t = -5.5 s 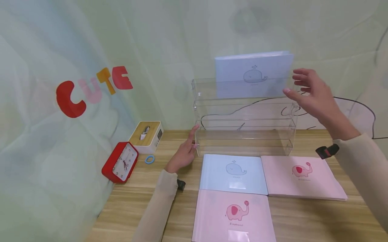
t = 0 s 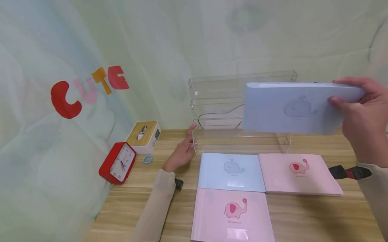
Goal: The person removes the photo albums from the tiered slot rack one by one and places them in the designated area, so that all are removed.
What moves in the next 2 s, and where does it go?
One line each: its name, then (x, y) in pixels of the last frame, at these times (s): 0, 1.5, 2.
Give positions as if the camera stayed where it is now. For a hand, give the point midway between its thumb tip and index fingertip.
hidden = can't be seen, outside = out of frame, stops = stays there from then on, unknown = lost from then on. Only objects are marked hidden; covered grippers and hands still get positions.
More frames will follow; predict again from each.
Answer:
light blue whale photo album: (298, 108) (320, 172) (324, 188)
right hand: (321, 90) (339, 146) (339, 160)

